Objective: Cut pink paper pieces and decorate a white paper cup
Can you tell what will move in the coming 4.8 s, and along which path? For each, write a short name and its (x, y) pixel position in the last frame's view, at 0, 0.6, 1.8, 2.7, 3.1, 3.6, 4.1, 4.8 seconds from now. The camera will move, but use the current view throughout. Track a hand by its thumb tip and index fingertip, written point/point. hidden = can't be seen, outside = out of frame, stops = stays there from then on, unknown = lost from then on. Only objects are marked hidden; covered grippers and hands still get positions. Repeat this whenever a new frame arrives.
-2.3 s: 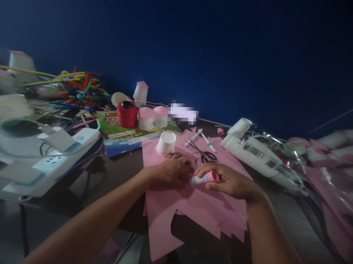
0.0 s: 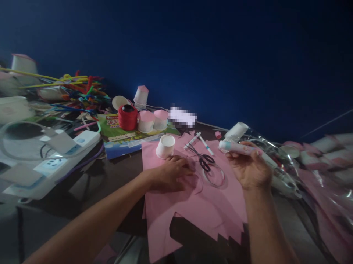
pink and white glue stick: (238, 149) (221, 151) (209, 131) stops
round pink paper piece: (193, 183) (193, 183) (193, 183) (193, 183) (191, 179) (193, 182) (193, 175) (197, 155)
right hand: (250, 149)/(245, 145) (228, 147)/(224, 147) (209, 152)/(206, 150) (200, 175)/(199, 173) (201, 174)/(198, 174) (205, 163)/(203, 163) (202, 174)/(199, 174) (199, 161)/(199, 161)

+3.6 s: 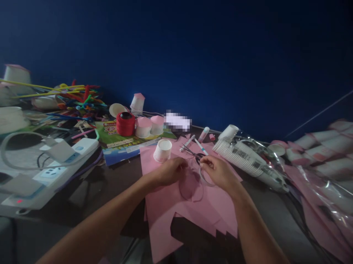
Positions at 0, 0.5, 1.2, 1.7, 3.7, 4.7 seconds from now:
round pink paper piece: (190, 180) (190, 174) (191, 157) (192, 158) (191, 157) (192, 155)
left hand: (182, 173)/(187, 169) (184, 172)/(187, 170) (182, 158)/(178, 164) (186, 158)/(181, 162) (187, 160)/(183, 166) (189, 162)/(181, 169)
right hand: (201, 165)/(199, 164) (199, 175)/(196, 176) (196, 163)/(195, 163) (195, 162)/(195, 161) (188, 163)/(192, 173) (194, 159)/(195, 167)

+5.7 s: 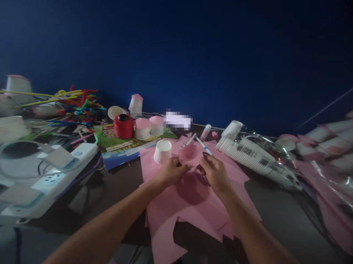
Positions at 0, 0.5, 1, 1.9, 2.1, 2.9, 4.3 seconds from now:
round pink paper piece: (191, 155) (191, 157) (191, 157) (191, 159) (195, 154) (201, 156) (136, 129)
left hand: (191, 165)/(182, 175) (191, 164)/(180, 175) (194, 166)/(178, 172) (190, 162)/(182, 172) (191, 162)/(183, 170) (182, 149)/(188, 152) (144, 129)/(142, 131)
right hand: (197, 157)/(199, 167) (198, 158)/(199, 167) (198, 158)/(201, 168) (198, 158)/(200, 168) (200, 156)/(203, 167) (198, 159)/(201, 157) (214, 158)/(205, 146)

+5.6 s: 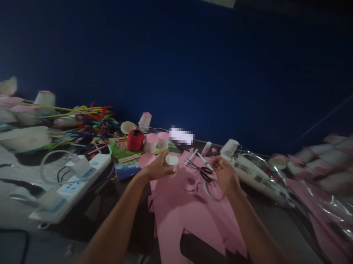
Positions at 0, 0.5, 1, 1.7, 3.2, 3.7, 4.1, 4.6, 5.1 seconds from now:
pink and white glue stick: (206, 149) (207, 148) (207, 151) (205, 160) (205, 161) (201, 156) (197, 158) (203, 156) (203, 156)
white paper cup: (171, 163) (174, 166) (179, 168) (180, 167) stops
left hand: (177, 169)/(172, 153) (176, 175)/(176, 162) (180, 178)/(178, 166) stops
right hand: (219, 160)/(217, 157) (201, 151)/(203, 149) (210, 147)/(206, 143) (206, 177)/(207, 151) (206, 160)/(202, 163) (199, 155)/(198, 158) (193, 159)/(193, 159) (200, 156)/(200, 157) (199, 156)/(199, 156)

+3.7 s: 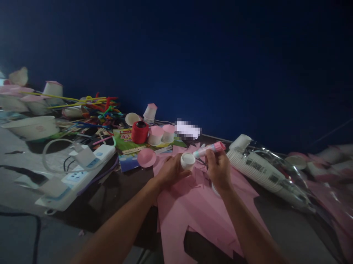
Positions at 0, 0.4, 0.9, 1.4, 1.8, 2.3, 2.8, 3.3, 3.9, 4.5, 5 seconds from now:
pink and white glue stick: (210, 150) (205, 152) (212, 151) (211, 150) (211, 150) (207, 150) (202, 152) (197, 154) (203, 154) (196, 153) (204, 152)
right hand: (208, 150)/(206, 153) (200, 153)/(200, 154) (209, 150)/(208, 152) (207, 151)/(207, 150) (207, 151)/(206, 151) (206, 149)/(206, 153) (199, 153)/(199, 149) (196, 156)/(192, 153) (203, 153)/(200, 154) (194, 155)/(192, 150) (205, 152)/(200, 150)

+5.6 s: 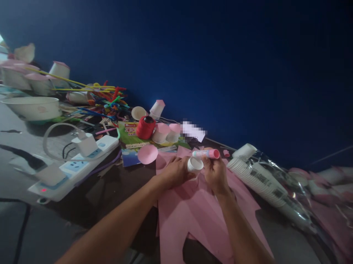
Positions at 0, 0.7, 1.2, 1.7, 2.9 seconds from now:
pink and white glue stick: (206, 153) (211, 159) (204, 155) (212, 154) (218, 153)
right hand: (203, 155)/(202, 150) (214, 155)/(211, 162) (203, 154)/(200, 153) (214, 151)/(209, 153) (217, 151)/(215, 148)

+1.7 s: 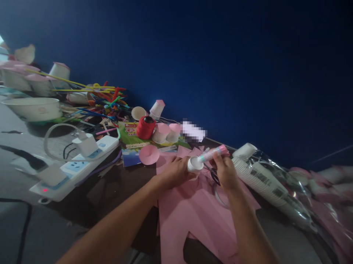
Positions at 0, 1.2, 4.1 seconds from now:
pink and white glue stick: (212, 154) (218, 153) (201, 152)
right hand: (213, 151)/(208, 152) (216, 151)/(215, 148) (136, 154)/(142, 149)

